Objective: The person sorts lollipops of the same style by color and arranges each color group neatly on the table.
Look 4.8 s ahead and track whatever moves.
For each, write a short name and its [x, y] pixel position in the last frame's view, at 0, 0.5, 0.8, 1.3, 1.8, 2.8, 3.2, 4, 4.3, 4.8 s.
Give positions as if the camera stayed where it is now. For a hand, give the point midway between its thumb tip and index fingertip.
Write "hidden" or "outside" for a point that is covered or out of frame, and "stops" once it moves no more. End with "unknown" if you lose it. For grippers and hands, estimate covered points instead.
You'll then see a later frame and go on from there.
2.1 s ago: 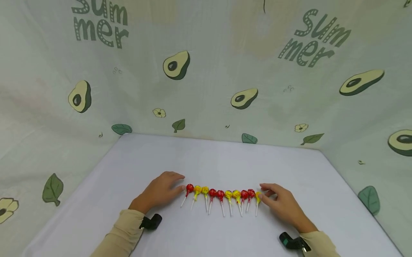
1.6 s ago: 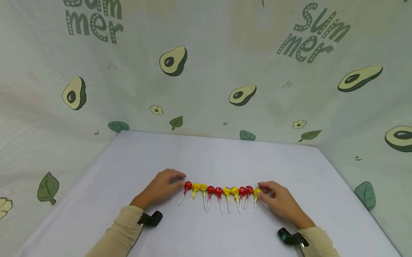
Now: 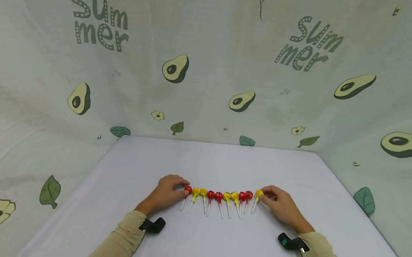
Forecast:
yellow lollipop: [259, 196] [260, 194] [261, 193] [261, 189] [261, 184] [242, 170] [241, 168] [237, 163] [235, 159] [228, 153]
right hand: [262, 196] [264, 194] [264, 192] [265, 189] [265, 182] [246, 168] [245, 166] [240, 160] [239, 156] [231, 151]

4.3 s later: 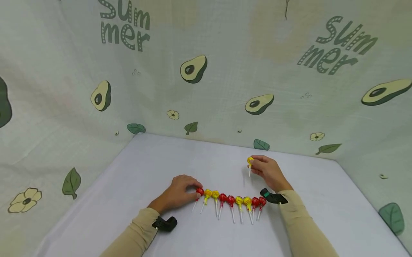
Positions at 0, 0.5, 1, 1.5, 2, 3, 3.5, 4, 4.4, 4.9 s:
yellow lollipop: [250, 163] [243, 156] [240, 157] [235, 157] stops
right hand: [254, 160] [246, 154] [242, 155] [237, 154] [235, 157] [235, 155] [235, 156] [240, 154] [249, 152] [256, 163]

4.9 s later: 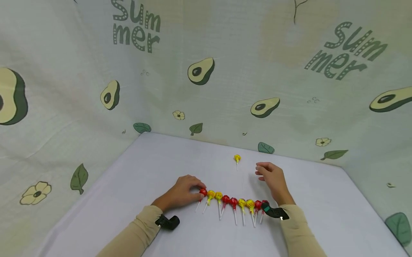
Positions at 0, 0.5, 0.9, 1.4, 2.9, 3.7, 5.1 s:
red lollipop: [203, 194] [203, 194] [203, 194] [202, 193] [202, 189] [202, 185] [225, 170]
left hand: [205, 195] [205, 196] [206, 195] [205, 194] [205, 189] [204, 184] [229, 170]
right hand: [260, 166] [264, 179] [271, 187] [272, 196] [270, 205] stops

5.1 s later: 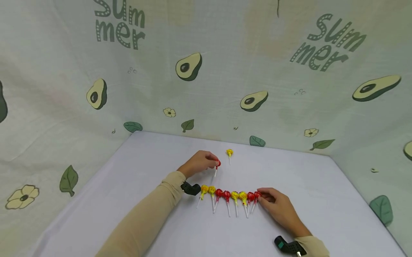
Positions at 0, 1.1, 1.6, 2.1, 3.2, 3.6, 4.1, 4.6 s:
red lollipop: [217, 165] [228, 166] stops
left hand: [220, 164] [231, 165] [231, 166] [232, 167] [232, 167] [231, 166] [220, 163] [207, 180]

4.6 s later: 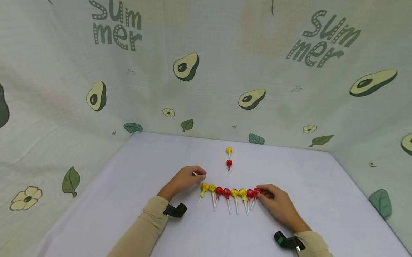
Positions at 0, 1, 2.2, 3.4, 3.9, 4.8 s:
red lollipop: [256, 193] [256, 193] [257, 195] [262, 191] [265, 188] [260, 174]
left hand: [206, 178] [204, 188] stops
right hand: [260, 194] [260, 194] [260, 194] [266, 191] [269, 187] [264, 170]

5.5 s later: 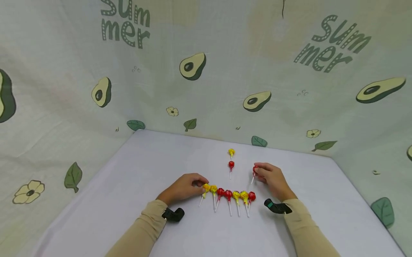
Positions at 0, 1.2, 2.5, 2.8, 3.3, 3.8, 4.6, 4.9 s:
red lollipop: [255, 171] [242, 166] stops
right hand: [258, 167] [243, 162] [241, 165] [241, 166] [241, 165] [245, 165] [255, 176] [256, 183]

